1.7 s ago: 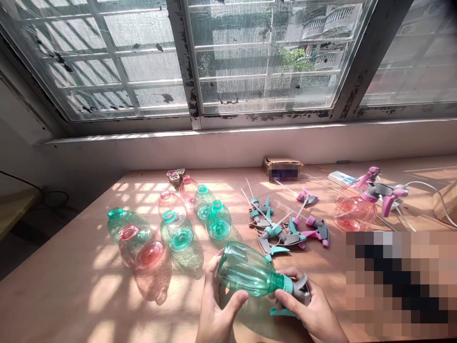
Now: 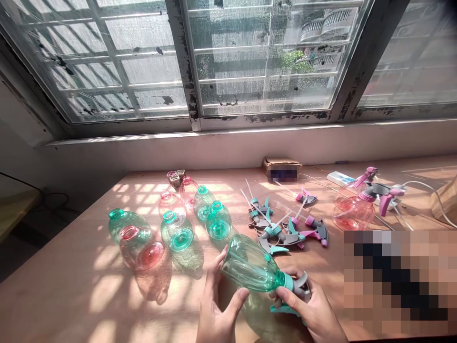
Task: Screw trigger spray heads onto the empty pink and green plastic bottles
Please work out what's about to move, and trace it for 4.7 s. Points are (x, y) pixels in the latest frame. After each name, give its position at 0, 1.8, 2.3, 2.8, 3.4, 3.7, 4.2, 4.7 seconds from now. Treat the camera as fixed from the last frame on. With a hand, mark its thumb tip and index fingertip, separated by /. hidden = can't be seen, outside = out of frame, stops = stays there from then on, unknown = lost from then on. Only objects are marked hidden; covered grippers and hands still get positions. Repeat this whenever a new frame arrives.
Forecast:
green plastic bottle: (251, 266) (236, 321) (257, 306) (277, 292) (311, 186) (304, 192) (314, 192) (326, 193)
teal and grey trigger spray head: (298, 288) hidden hidden (363, 316) (317, 165) (309, 169) (326, 168) hidden
left hand: (241, 284)/(224, 256) (201, 313)/(212, 275) unknown

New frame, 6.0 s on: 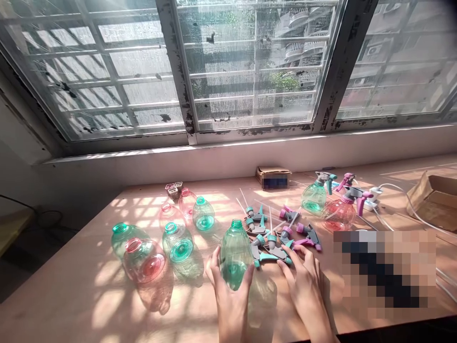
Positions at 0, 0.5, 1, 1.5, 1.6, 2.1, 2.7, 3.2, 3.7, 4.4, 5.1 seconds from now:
green plastic bottle: hidden (224, 259) (230, 254) (232, 255) (231, 256) (238, 262) (237, 263) (243, 261) (248, 257) (247, 258) (251, 255)
teal and grey trigger spray head: (279, 252) (291, 250) (303, 255) (317, 262) (315, 261) (282, 271) (278, 278) (287, 280) (289, 277) stops

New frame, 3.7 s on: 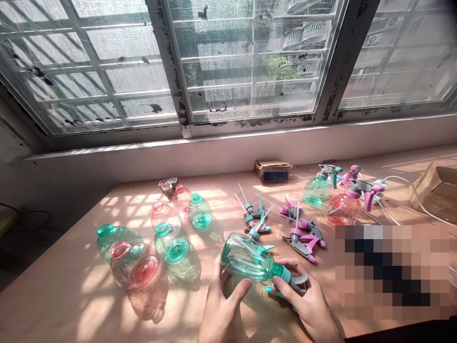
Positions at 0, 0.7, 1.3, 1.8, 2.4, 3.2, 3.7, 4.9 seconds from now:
left hand: (242, 272)/(230, 245) (243, 268)/(229, 249) (239, 274)/(226, 251) (251, 273)/(233, 246) (247, 275)/(230, 245) (251, 277)/(228, 247) (249, 273)/(232, 244) (243, 274)/(232, 249)
right hand: (273, 277)/(274, 269) (273, 275)/(274, 271) (275, 273)/(276, 272) (281, 268)/(281, 269) (278, 272)/(280, 269) (275, 275)/(277, 268) (277, 272)/(279, 266) (280, 268)/(281, 264)

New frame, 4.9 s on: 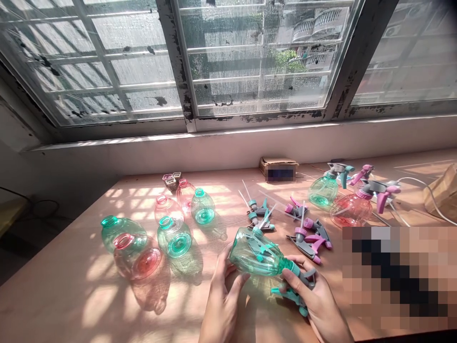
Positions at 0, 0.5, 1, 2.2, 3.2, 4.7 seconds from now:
green plastic bottle: (256, 252) (249, 258) (250, 256) (255, 252) (254, 251) (250, 265)
teal and grey trigger spray head: (303, 278) (296, 278) (297, 280) (303, 277) (302, 276) (299, 287)
left hand: (245, 270)/(234, 244) (244, 255)/(229, 246) (243, 258)/(229, 243) (262, 270)/(232, 236) (254, 264)/(232, 239) (248, 285)/(226, 247)
right hand: (283, 266)/(284, 262) (274, 273)/(275, 265) (274, 274)/(275, 266) (283, 266)/(283, 260) (279, 269)/(283, 262) (278, 285)/(278, 275)

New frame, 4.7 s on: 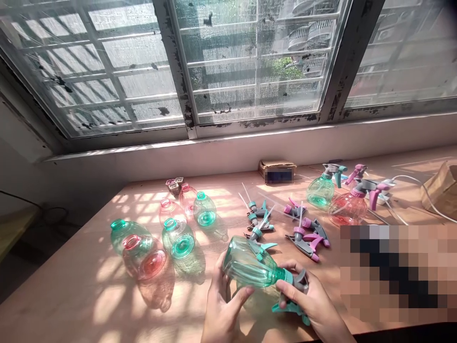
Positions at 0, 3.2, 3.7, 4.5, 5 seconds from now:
left hand: (248, 281)/(227, 247) (248, 285)/(229, 254) (250, 284)/(228, 254) (244, 281)/(224, 259) (245, 281)/(225, 263)

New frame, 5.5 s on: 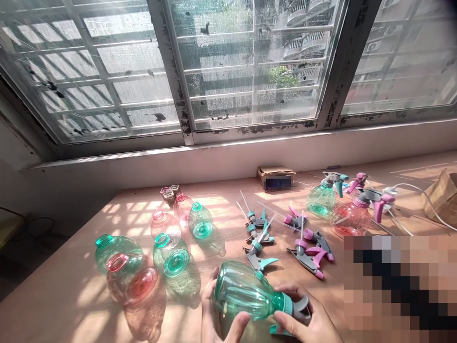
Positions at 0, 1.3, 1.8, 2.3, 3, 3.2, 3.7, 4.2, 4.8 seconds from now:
green plastic bottle: (244, 291) (249, 285) (247, 287) (243, 291) (250, 287) (247, 291) (252, 286) stops
teal and grey trigger spray head: (297, 310) (300, 307) (299, 307) (298, 311) (303, 306) (300, 309) (305, 303) stops
left hand: (238, 306)/(217, 280) (245, 307)/(223, 276) (241, 305)/(220, 275) (239, 308)/(217, 277) (243, 310)/(222, 278) (244, 315)/(220, 280) (246, 311)/(223, 281) (243, 307)/(224, 277) (243, 308)/(224, 277)
right hand: (276, 311)/(276, 298) (278, 305)/(276, 294) (278, 307)/(276, 295) (278, 313)/(276, 299) (282, 303)/(281, 295) (279, 308)/(279, 297) (283, 299)/(280, 291) (283, 302)/(280, 293) (283, 303)/(281, 293)

